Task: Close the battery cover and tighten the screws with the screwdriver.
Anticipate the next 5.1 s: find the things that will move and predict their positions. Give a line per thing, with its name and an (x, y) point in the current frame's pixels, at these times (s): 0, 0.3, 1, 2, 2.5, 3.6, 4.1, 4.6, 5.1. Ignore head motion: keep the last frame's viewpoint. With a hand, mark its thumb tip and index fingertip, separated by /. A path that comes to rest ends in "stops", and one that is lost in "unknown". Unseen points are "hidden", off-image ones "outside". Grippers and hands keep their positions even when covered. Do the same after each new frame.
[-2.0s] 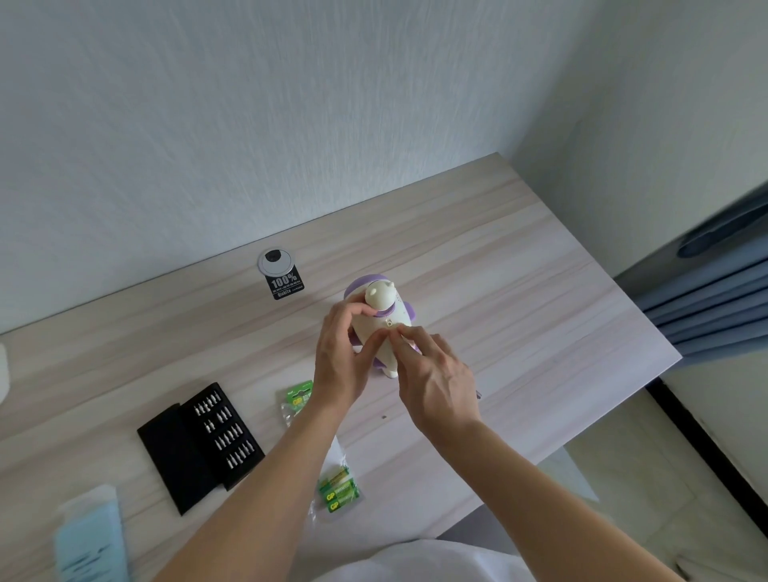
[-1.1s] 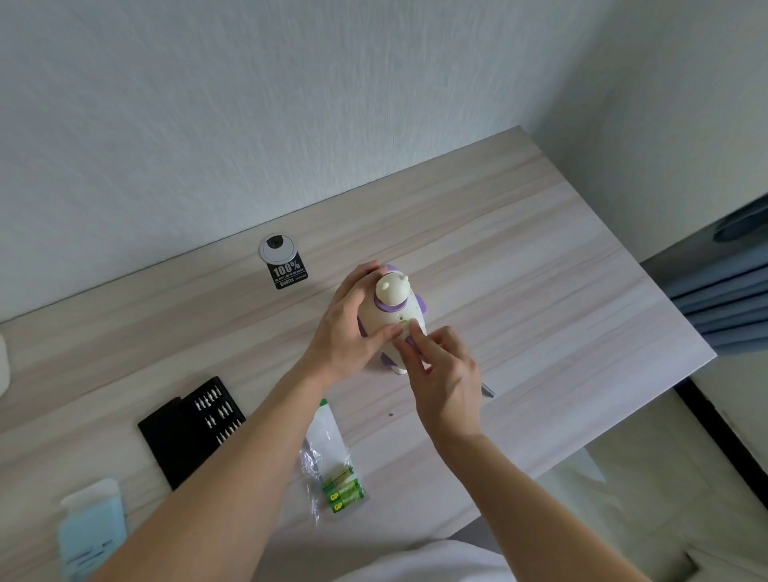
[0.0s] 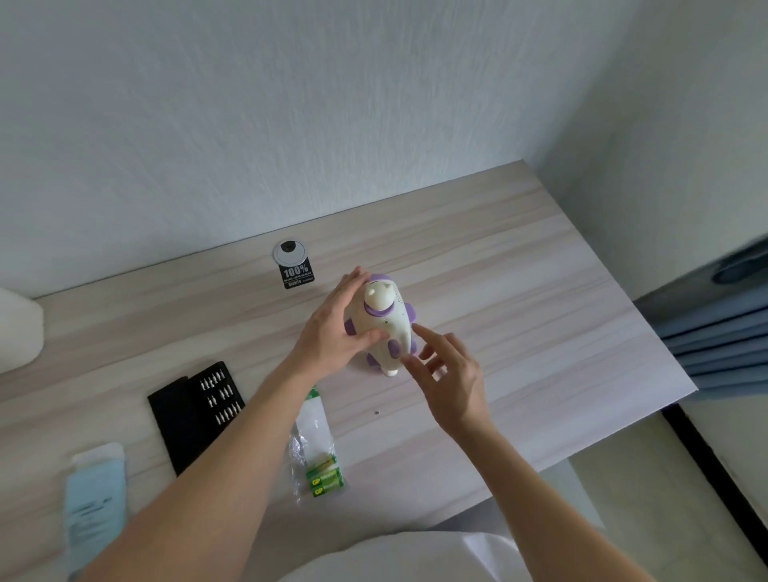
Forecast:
tiny screw: (377, 413) (377, 413) (377, 413) (405, 397) (424, 387) (422, 382) (413, 366) (392, 322) (389, 323)
left hand: (385, 335)/(368, 274) (325, 356)/(318, 344) (363, 462)/(353, 441) (362, 421)/(368, 424) (425, 390)/(429, 393) (427, 382)/(432, 388) (413, 368)/(422, 368) (380, 339)/(353, 292) (380, 339)/(361, 294)
right hand: (403, 358)/(411, 329) (469, 364)/(463, 356) (385, 424)/(383, 415) (403, 400)/(402, 404) (433, 387)/(438, 357) (428, 384)/(423, 378) (429, 361)/(426, 359) (394, 323)/(394, 325) (391, 329)/(386, 324)

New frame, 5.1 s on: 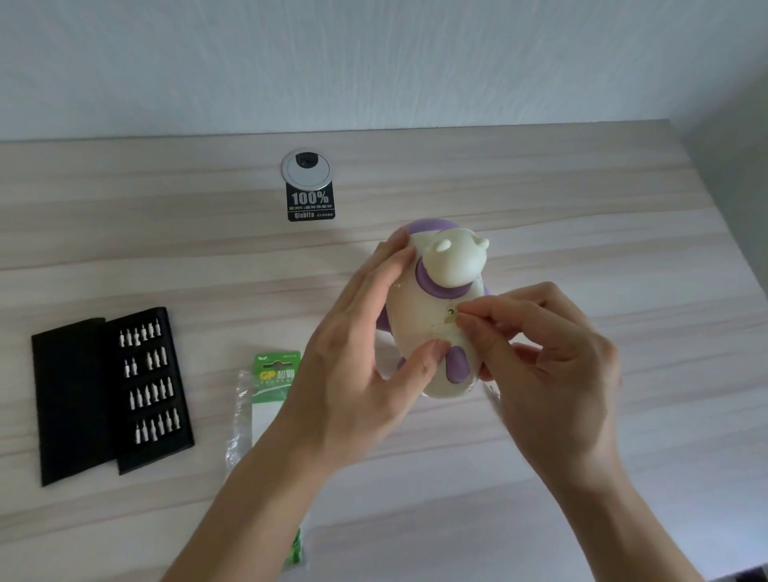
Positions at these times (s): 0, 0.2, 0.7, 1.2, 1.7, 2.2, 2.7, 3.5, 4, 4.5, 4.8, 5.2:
white and purple toy: (434, 306) (435, 307) (434, 307) (432, 307) (435, 307) (434, 306) (433, 304) (437, 305) (441, 305) (444, 305) (450, 308) (456, 309)
silver screwdriver handle: (523, 434) (523, 434) (523, 434) (523, 434) (523, 434) (523, 434) (523, 434) (523, 434) (523, 434) (523, 434) (541, 431) (576, 401)
small screwdriver bit: (489, 388) (489, 388) (489, 388) (489, 388) (489, 388) (489, 388) (489, 388) (489, 388) (489, 388) (489, 388) (498, 393) (530, 360)
left hand: (439, 338)/(423, 245) (439, 341)/(423, 247) (443, 341)/(421, 243) (449, 339)/(423, 237) (445, 324)/(437, 235) (439, 317)/(444, 242) (436, 315)/(435, 240) (436, 311)/(445, 237) (440, 309)/(453, 240) (426, 315)/(416, 253) (452, 336)/(428, 246) (469, 340)/(445, 241)
right hand: (463, 324)/(462, 313) (462, 320)/(461, 313) (459, 311)/(458, 311) (458, 313)/(461, 317) (460, 310)/(460, 317) (465, 309)/(464, 316) (459, 309)/(458, 313) (454, 314)/(483, 312) (470, 310)/(472, 317) (534, 430)/(548, 427) (509, 438)/(535, 434) (551, 401)/(555, 417)

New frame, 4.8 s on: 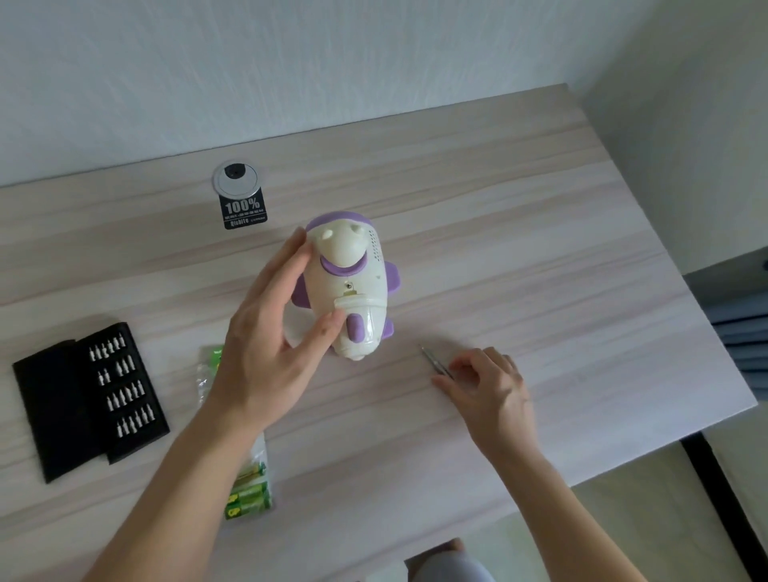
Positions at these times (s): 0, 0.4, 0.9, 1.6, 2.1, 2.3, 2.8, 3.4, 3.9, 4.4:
silver screwdriver handle: (444, 372) (458, 343) (447, 270) (402, 278) (397, 281) (397, 282) (394, 282) (385, 279) (385, 291) (374, 282)
small screwdriver bit: (422, 349) (441, 318) (382, 278) (354, 289) (353, 290) (355, 291) (349, 289) stops
left hand: (340, 307)/(318, 239) (354, 308)/(333, 232) (364, 316)/(331, 239) (358, 307)/(335, 232) (364, 306)/(341, 233) (363, 305)/(342, 234) (361, 307)/(339, 233) stops
right hand: (434, 384)/(455, 378) (460, 348)/(465, 361) (434, 271)/(427, 268) (397, 269)/(385, 276) (393, 272)/(382, 278) (394, 276)/(382, 284) (394, 274)/(379, 275) (370, 273)/(369, 280) (361, 295)/(370, 297) (350, 286)/(382, 295)

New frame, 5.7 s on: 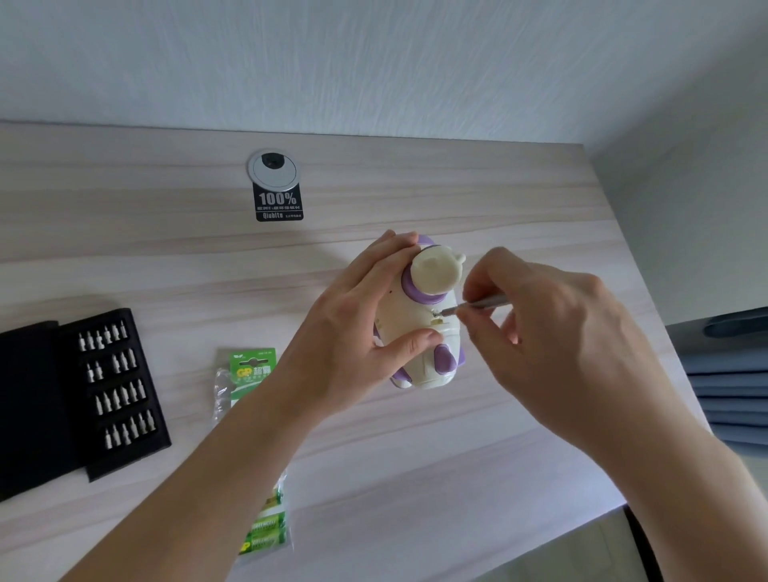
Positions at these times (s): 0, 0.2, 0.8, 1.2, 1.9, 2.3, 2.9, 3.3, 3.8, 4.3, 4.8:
silver screwdriver handle: (484, 304) (494, 300) (485, 304) (479, 308) (456, 312) (457, 313) (454, 311) (481, 304) (489, 307) (486, 305) (481, 306)
left hand: (431, 332)/(419, 250) (431, 333)/(422, 252) (437, 329)/(424, 268) (441, 328)/(427, 266) (436, 327)/(425, 266) (438, 328)/(424, 259) (433, 326)/(426, 253) (436, 326)/(422, 251) stops
right hand: (462, 309)/(473, 305) (456, 293)/(496, 320) (459, 296)/(513, 325) (459, 305)/(491, 314) (452, 294)/(504, 316) (456, 311)/(504, 329) (453, 292)/(503, 321) (455, 303)/(504, 321) (457, 307)/(506, 326) (457, 302)/(488, 310) (463, 306)/(486, 305)

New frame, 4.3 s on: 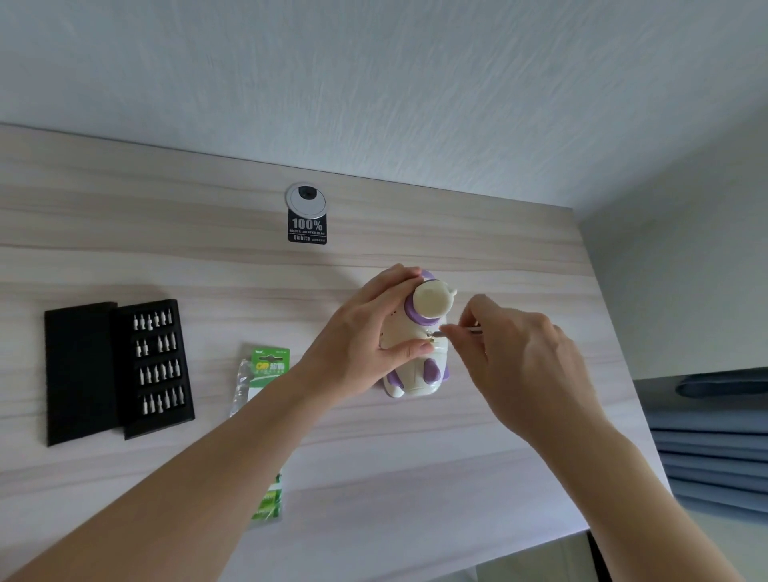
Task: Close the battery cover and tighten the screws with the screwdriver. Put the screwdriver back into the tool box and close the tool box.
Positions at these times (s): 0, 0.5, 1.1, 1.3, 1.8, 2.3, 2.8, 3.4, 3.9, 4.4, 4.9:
silver screwdriver handle: (469, 330) (465, 331) (455, 330) (444, 335) (449, 334) (495, 345) (539, 339) (497, 450) (413, 522) outside outside
small screwdriver bit: (431, 335) (434, 335) (434, 334) (434, 337) (435, 335) (449, 331) (514, 314) (475, 444) (403, 517) (145, 581) outside
left hand: (429, 346)/(421, 283) (431, 345)/(423, 281) (430, 344)/(424, 281) (429, 345)/(424, 283) (428, 344)/(426, 282) (443, 352)/(435, 280) (429, 348)/(427, 336) (462, 443)/(461, 441) (398, 521)/(404, 519) (128, 577)/(146, 580) outside
right hand: (447, 325)/(470, 335) (452, 329)/(469, 330) (451, 338)/(473, 335) (436, 319)/(480, 336) (449, 316)/(502, 356) (484, 331)/(477, 347) (549, 357)/(538, 340) (511, 460)/(496, 457) (419, 542)/(417, 543) outside outside

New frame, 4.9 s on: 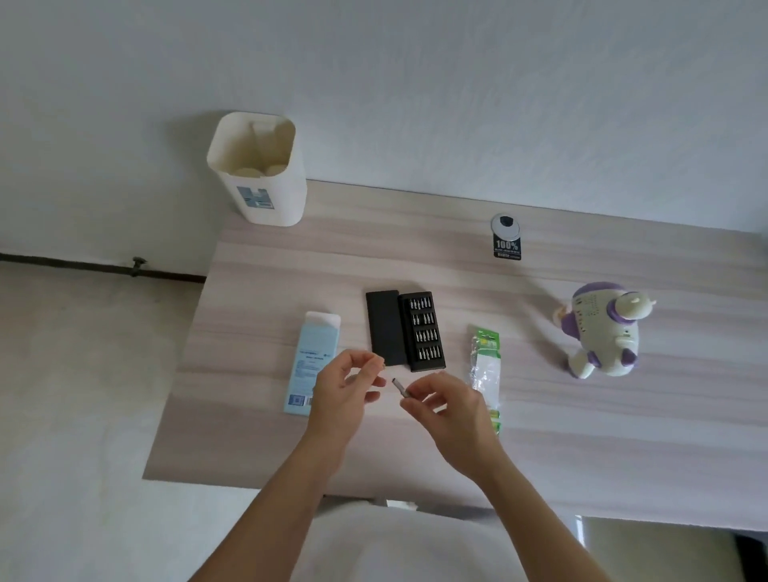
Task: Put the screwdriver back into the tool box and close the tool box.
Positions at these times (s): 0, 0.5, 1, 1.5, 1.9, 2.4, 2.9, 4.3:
silver screwdriver handle: (402, 389) (447, 361) (461, 325) (456, 326) (448, 307) (438, 302) (432, 299) (441, 295)
small screwdriver bit: (383, 365) (396, 336) (433, 323) (427, 330) (428, 323) (423, 319) stops
left hand: (376, 361)/(379, 367) (390, 339)/(393, 340) (430, 329)/(426, 329) (428, 336)/(430, 334) (419, 335)/(414, 327) (418, 342)/(421, 323) (419, 342)/(416, 320) (413, 342)/(415, 320)
right hand: (404, 402)/(408, 400) (443, 361)/(443, 361) (435, 325)/(433, 331) (427, 331)/(429, 339) (429, 316)/(432, 324) (422, 311)/(424, 317) (425, 307)/(426, 314) (428, 297)/(422, 287)

